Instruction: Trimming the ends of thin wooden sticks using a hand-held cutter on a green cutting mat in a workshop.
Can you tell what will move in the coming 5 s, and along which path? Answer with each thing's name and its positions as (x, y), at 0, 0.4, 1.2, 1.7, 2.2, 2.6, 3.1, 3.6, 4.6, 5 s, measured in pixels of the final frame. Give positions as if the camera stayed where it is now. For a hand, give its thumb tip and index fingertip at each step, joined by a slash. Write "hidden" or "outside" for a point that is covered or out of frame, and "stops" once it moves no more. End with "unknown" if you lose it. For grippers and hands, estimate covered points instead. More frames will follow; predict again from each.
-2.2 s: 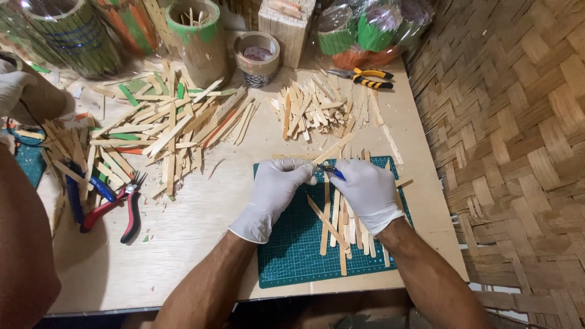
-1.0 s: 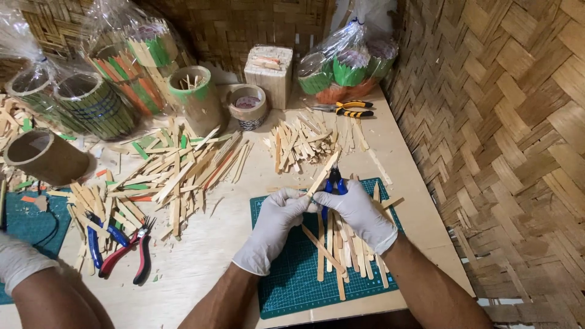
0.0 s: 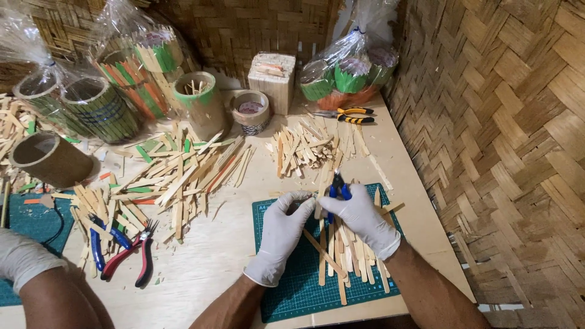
blue-handled cutter: (337, 189) (326, 200) (351, 184) (351, 187) (350, 188) (351, 188) (349, 186) (324, 205) (320, 208) (319, 209)
thin wooden stick: (322, 192) (299, 202) (305, 195) (322, 203) (322, 205) (322, 205) (316, 201) (306, 183) stops
left hand: (314, 204)/(311, 199) (303, 197)/(301, 201) (307, 198)/(292, 179) (316, 211)/(316, 202) (312, 212)/(313, 207) (313, 210)/(313, 205) (304, 206)/(308, 214) (297, 196)/(305, 207) stops
right hand: (316, 202)/(328, 203) (306, 218)/(314, 218) (328, 194)/(335, 199) (329, 201)/(340, 202) (327, 202)/(339, 204) (329, 202)/(341, 203) (328, 192)/(336, 199) (317, 205)/(318, 199) (316, 209)/(318, 205) (317, 210)/(318, 207)

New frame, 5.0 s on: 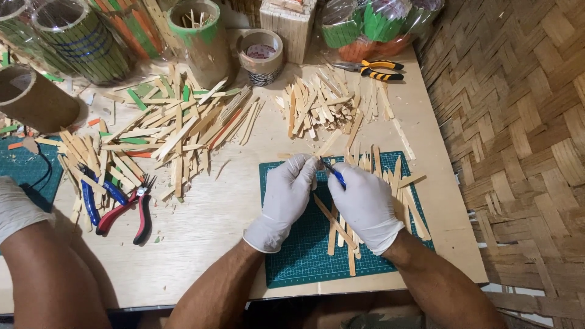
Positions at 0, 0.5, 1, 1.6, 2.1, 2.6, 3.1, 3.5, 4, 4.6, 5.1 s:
blue-handled cutter: (335, 174) (330, 171) (342, 171) (340, 172) (341, 173) (341, 172) (342, 171) (353, 166) (375, 145) (384, 166) (336, 189)
thin wooden stick: (326, 146) (323, 146) (325, 148) (329, 154) (329, 158) (333, 161) (332, 161) (328, 150) (336, 158) (331, 144) (302, 145)
left hand: (315, 158)/(322, 175) (310, 157)/(320, 172) (311, 160)/(317, 170) (315, 165)/(321, 172) (316, 168)/(322, 177) (317, 171)/(322, 180) (317, 170)/(323, 179) (315, 163)/(319, 172) (321, 168)/(324, 175) (306, 143)/(288, 129) (315, 151)/(319, 154)
right hand: (333, 175)/(333, 171) (330, 174)/(331, 169) (336, 172)/(336, 164) (334, 173)/(337, 171) (334, 174)/(342, 177) (337, 174)/(347, 172) (336, 174)/(349, 173) (336, 168)/(347, 174) (348, 147)/(355, 152) (355, 153)/(362, 151) (319, 176)/(318, 173)

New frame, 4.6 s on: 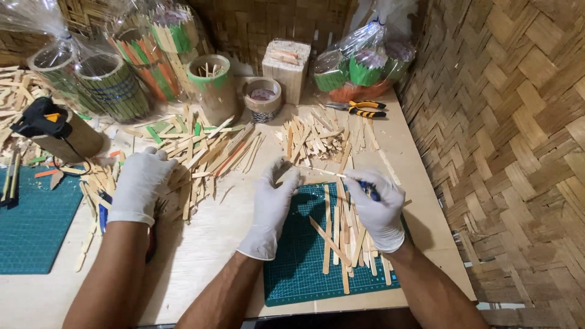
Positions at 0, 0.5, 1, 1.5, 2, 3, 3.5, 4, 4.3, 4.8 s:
blue-handled cutter: (367, 188) (325, 209) (331, 198) (332, 189) (332, 188) (343, 154) (390, 188) (427, 249) (423, 244) (418, 252)
thin wooden stick: (321, 171) (295, 172) (293, 171) (298, 170) (300, 170) (293, 169) (303, 171) (305, 176) (317, 173) (311, 183)
thin wooden stick: hidden hidden hidden hidden hidden hidden hidden (404, 231) (404, 231) (404, 251)
left hand: (300, 170)/(285, 160) (307, 178)/(311, 180) (305, 178)/(301, 184) (314, 187)/(307, 184) (313, 190)/(307, 185) (301, 182)/(301, 183) (304, 181)/(307, 183) (312, 183)/(310, 177) (325, 190)/(327, 187) (315, 188)/(320, 182)
right hand: (341, 178)/(347, 176) (310, 198)/(309, 195) (310, 195)/(312, 190) (308, 197)/(316, 193) (309, 197)/(314, 197) (322, 157)/(331, 155) (374, 187)/(372, 193) (411, 252)/(420, 242) (416, 251)/(421, 247) (407, 255)/(414, 249)

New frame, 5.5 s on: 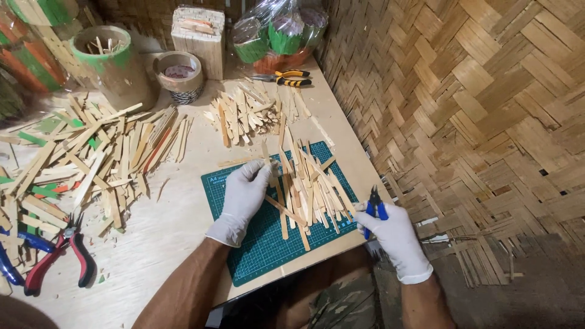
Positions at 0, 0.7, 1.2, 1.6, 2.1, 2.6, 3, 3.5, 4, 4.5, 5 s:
blue-handled cutter: (374, 207) (270, 151) (258, 152) (274, 146) (272, 150) (277, 149) (274, 150) (280, 146) (277, 145) (268, 155) (264, 161)
thin wooden stick: (267, 160) (238, 145) (231, 144) (251, 154) (253, 160) (254, 156) (252, 158) (260, 160) (260, 151) (248, 150) (247, 149)
thin wooden stick: (346, 199) (241, 148) (233, 147) hidden hidden hidden hidden hidden hidden hidden hidden
left hand: (269, 169)/(276, 171) (241, 154)/(239, 149) (242, 148)/(242, 148) (258, 166)/(253, 177) (258, 172)/(259, 169) (257, 174)/(259, 164) (258, 174)/(260, 164) (262, 172)/(264, 164) (265, 159)/(264, 161) (248, 155)/(254, 150) (246, 156)/(247, 147)
right hand: (354, 216)/(357, 209) (249, 161)/(254, 159) (236, 160)/(247, 165) (252, 153)/(258, 155) (253, 160)/(261, 162) (256, 158)/(261, 154) (255, 156)/(258, 153) (257, 155)/(267, 155) (255, 151)/(266, 157) (255, 155)/(261, 167) (255, 160)/(260, 167)

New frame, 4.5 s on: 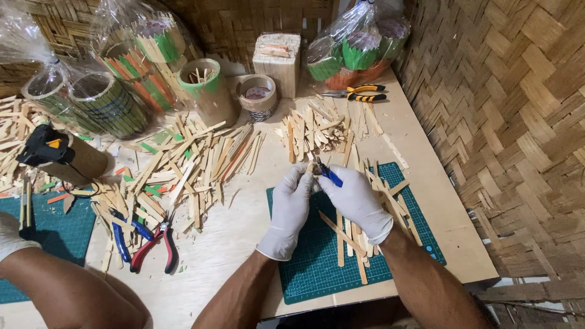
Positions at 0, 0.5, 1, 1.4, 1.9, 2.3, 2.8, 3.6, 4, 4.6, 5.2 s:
thin wooden stick: (310, 168) (309, 166) (309, 166) (308, 167) (308, 167) (298, 160) (304, 164) stops
left hand: (309, 174)/(316, 169) (308, 174)/(310, 165) (308, 174)/(312, 166) (308, 174)/(312, 166) (307, 172)/(310, 165) (299, 165)/(308, 166) (305, 169)/(312, 171) (306, 173)/(309, 162) stops
right hand: (316, 174)/(322, 187) (317, 178)/(321, 186) (320, 183)/(319, 179) (321, 184)/(318, 179) (320, 191)/(315, 182) (323, 192)/(318, 190) (317, 174)/(321, 171) (316, 182)/(315, 180) (316, 182)/(315, 182) (316, 181)/(317, 173) (315, 180)/(314, 176)

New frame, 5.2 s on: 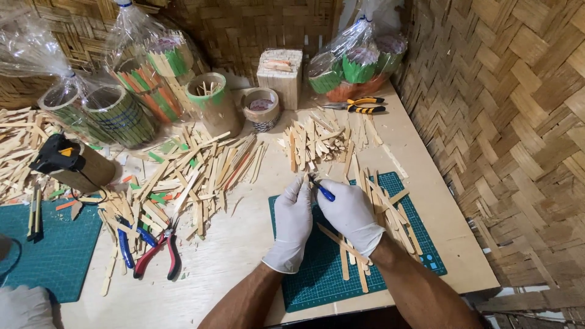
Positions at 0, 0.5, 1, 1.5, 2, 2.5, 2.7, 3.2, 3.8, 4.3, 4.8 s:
right hand: (318, 192)/(316, 189) (319, 195)/(323, 199) (324, 198)/(322, 192) (320, 196)/(320, 197) (320, 195)/(318, 199) (320, 196)/(320, 202) (318, 196)/(319, 203) (320, 198)/(318, 197) (315, 200)/(319, 191) (319, 193)/(324, 195) (320, 193)/(325, 196)

